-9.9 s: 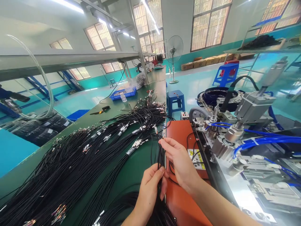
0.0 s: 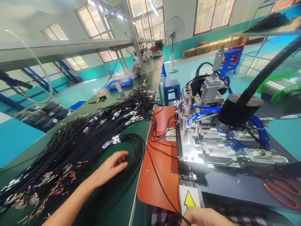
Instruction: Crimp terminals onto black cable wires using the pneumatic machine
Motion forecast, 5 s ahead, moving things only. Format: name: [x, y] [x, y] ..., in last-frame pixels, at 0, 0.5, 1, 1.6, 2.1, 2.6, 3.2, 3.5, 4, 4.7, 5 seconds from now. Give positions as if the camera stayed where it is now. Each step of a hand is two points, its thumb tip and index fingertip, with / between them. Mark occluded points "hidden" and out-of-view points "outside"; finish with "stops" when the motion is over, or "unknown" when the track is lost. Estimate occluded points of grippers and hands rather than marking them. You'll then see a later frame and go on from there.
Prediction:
black cable with stripped wire ends: hidden hidden hidden [152, 188] [155, 182] [155, 181] [154, 181] [154, 181] [152, 184] [156, 186] [155, 185]
left hand: [125, 153]/[131, 146] [150, 125]/[149, 121] [170, 161]/[172, 153] [198, 196]/[201, 191] [201, 190]/[203, 196] [199, 186]/[204, 198] [200, 196]/[204, 215] [198, 191]/[202, 204] [198, 191]/[202, 204] [205, 207]/[208, 224] [204, 201]/[207, 217]

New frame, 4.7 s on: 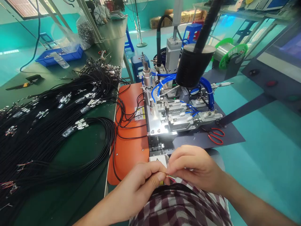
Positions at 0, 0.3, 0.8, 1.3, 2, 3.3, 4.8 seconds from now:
black cable with stripped wire ends: [116, 175] [116, 173] [116, 172] [119, 170] [118, 165] [119, 167] [119, 168]
left hand: [165, 173]/[169, 184] [165, 168]/[168, 179] [163, 164]/[169, 167] [165, 154]/[165, 158] [161, 151]/[160, 156] [164, 155]/[162, 162] [165, 154]/[162, 161]
right hand: [171, 170]/[168, 175] [172, 166]/[166, 168] [168, 162]/[169, 167] [166, 158]/[168, 166] [166, 155]/[166, 158] [165, 157]/[167, 161] [164, 157]/[166, 162]

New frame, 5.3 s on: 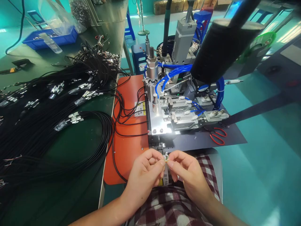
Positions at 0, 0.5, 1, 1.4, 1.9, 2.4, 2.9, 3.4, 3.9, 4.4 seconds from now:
black cable with stripped wire ends: [117, 171] [117, 171] [115, 174] [113, 170] [111, 166] stops
left hand: [168, 158]/[164, 164] [170, 158]/[164, 164] [170, 173]/[170, 178] [155, 153]/[160, 153] [153, 152]/[159, 146] stops
right hand: [166, 161]/[168, 165] [168, 159]/[168, 162] [172, 166]/[175, 175] [170, 146]/[174, 152] [167, 144]/[169, 149] stops

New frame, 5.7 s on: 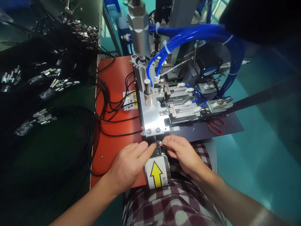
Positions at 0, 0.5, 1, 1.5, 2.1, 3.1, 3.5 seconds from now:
left hand: [148, 154]/[155, 145] [149, 153]/[155, 145] [148, 153]/[154, 146] [148, 157]/[155, 146] [151, 155]/[157, 146] [151, 154]/[157, 145] [134, 174]/[137, 153]
right hand: [163, 140]/[164, 146] [165, 148]/[164, 151] [164, 141]/[164, 145] stops

